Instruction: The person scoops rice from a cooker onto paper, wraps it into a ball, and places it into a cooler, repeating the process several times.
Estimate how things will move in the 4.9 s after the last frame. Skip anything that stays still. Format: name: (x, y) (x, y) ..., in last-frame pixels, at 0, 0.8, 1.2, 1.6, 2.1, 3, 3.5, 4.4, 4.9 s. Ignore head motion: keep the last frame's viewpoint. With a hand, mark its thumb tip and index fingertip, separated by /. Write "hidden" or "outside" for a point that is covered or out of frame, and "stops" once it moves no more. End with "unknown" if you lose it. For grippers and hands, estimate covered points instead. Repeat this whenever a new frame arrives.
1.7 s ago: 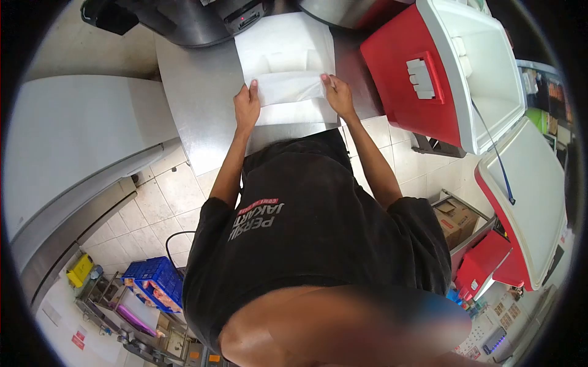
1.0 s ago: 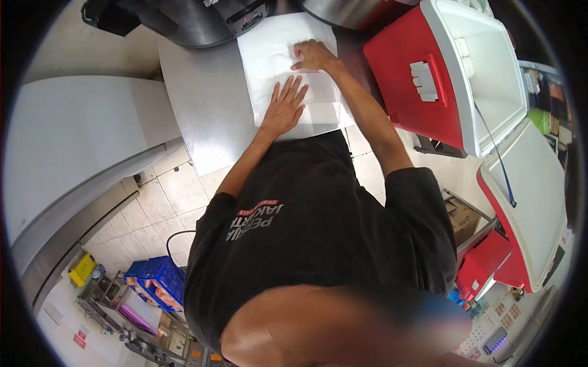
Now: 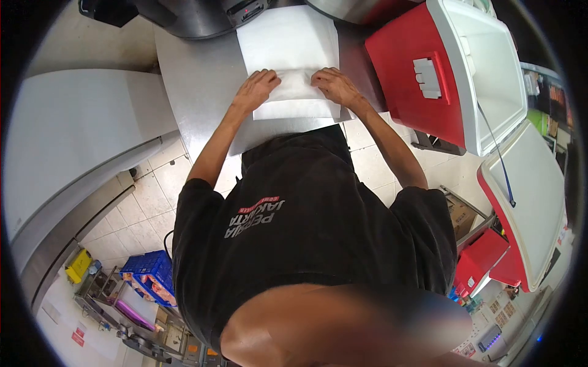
rice portion in white wrapping paper: (294, 83) (291, 80) (290, 76) (290, 79) (293, 77) (303, 68) (302, 79) (432, 87) (469, 97)
left hand: (267, 84)/(276, 77) (267, 84)/(272, 81) (272, 75)/(271, 59) (274, 82)/(272, 78) (276, 76)/(275, 70) (293, 78)/(292, 71) (296, 79)/(285, 70) unknown
right hand: (320, 85)/(314, 83) (314, 84)/(313, 79) (308, 72)/(309, 55) (311, 86)/(306, 79) (308, 96)/(309, 79) (291, 76)/(304, 64) (294, 89)/(292, 79) unknown

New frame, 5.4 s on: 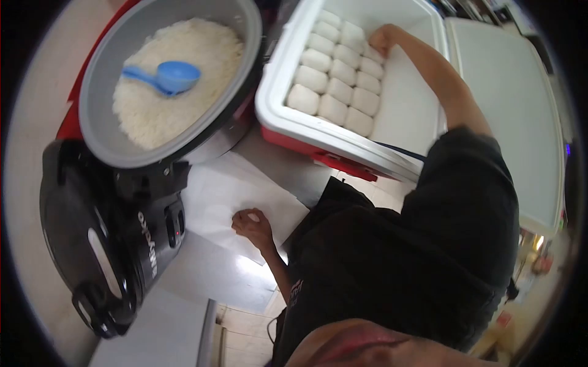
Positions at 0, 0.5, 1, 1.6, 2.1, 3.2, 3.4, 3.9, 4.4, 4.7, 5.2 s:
rice portion in white wrapping paper: (239, 204) (232, 215) (225, 212) (223, 217) (226, 216) (227, 215) stops
blue plastic rice scoop: (174, 77) (174, 77) (186, 70) (143, 44) (144, 122) (172, 119) (151, 97) (168, 118) (172, 114) (160, 93) (155, 123)
left hand: (254, 209)/(249, 208) (226, 164)/(204, 164) (227, 162)/(203, 163) (225, 165)/(196, 164) (227, 165)/(200, 160) (226, 164)/(200, 160) (224, 165)/(201, 160) (226, 163)/(207, 159) (226, 163)/(202, 161) (225, 164)/(202, 160) (224, 163)/(207, 160)
right hand: (381, 52)/(377, 54) (165, 45)/(165, 45) (173, 56)/(159, 56) (162, 26)/(163, 18) (162, 111)/(160, 104) (189, 98)/(175, 94) (179, 70)/(178, 70) (190, 93)/(175, 91) (201, 80)/(184, 81) (194, 59)/(179, 62) (182, 90)/(169, 92)

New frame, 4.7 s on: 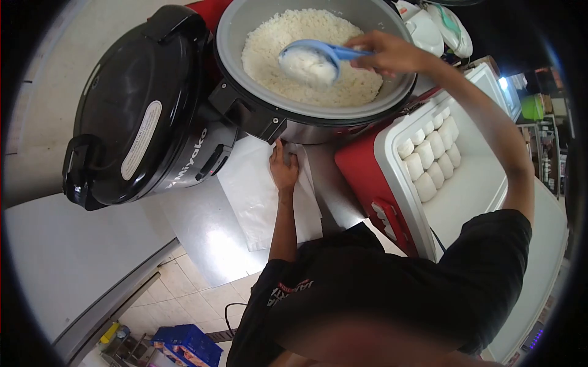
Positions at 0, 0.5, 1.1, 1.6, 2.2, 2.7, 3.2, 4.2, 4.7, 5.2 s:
rice portion in white wrapping paper: (266, 193) (267, 192) (266, 191) (267, 191) (268, 204) (268, 203) (267, 205) (266, 215) (272, 219) (275, 218)
blue plastic rice scoop: (311, 61) (284, 76) (303, 86) outside (223, 243) (263, 209) (265, 204) hidden hidden hidden
left hand: (293, 152)/(278, 134) (292, 150)/(280, 137) (294, 152)/(280, 136) (304, 160)/(300, 154) (281, 235)/(278, 222) (279, 240)/(277, 225) (269, 238)/(272, 228) (258, 241)/(266, 233) (248, 235)/(251, 231) (248, 219)/(248, 216)
right hand: (358, 63)/(343, 54) (331, 75)/(313, 65) (359, 86)/(333, 74) outside (255, 241)/(246, 254) (287, 217)/(286, 201) (286, 214)/(276, 201) (298, 227)/(291, 217) (305, 220)/(305, 217) (299, 211)/(305, 208)

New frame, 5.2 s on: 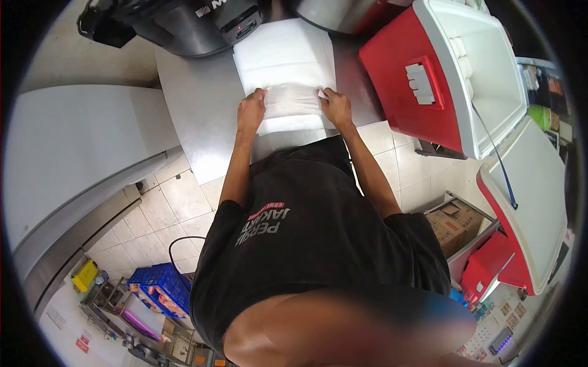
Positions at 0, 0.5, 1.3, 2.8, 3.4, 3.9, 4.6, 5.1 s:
rice portion in white wrapping paper: (291, 96) (290, 95) (290, 98) (290, 100) (289, 101) (292, 95) (295, 102) outside
left hand: (261, 93)/(261, 91) (298, 114)/(304, 99) (270, 97)/(282, 86) (272, 100)/(273, 88) (278, 103)/(275, 97) (282, 93)/(278, 92) (289, 106)/(287, 104) (297, 100)/(293, 96)
right hand: (319, 92)/(325, 92) (295, 66)/(296, 55) (313, 104)/(303, 102) (305, 101)/(305, 89) (306, 119)/(303, 104) (297, 103)/(301, 91) (288, 118)/(289, 103) (306, 6)/outside

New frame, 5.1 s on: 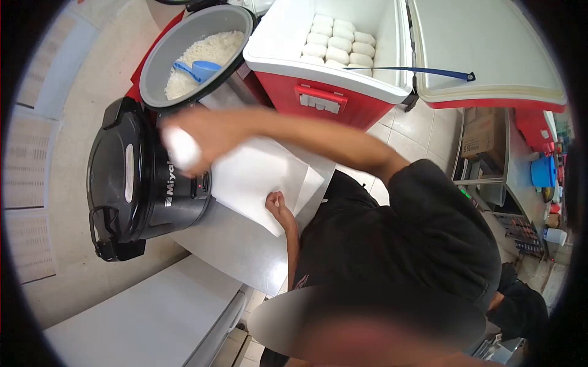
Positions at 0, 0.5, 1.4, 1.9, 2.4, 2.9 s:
rice portion in white wrapping paper: (182, 148) (288, 66) (363, 31) (358, 30) hidden hidden
blue plastic rice scoop: (202, 71) (202, 71) (202, 71) (202, 71) (202, 71) (217, 74)
white wrapping paper sheet: (259, 182) (258, 177) (256, 168) (258, 163) (253, 172) (249, 174)

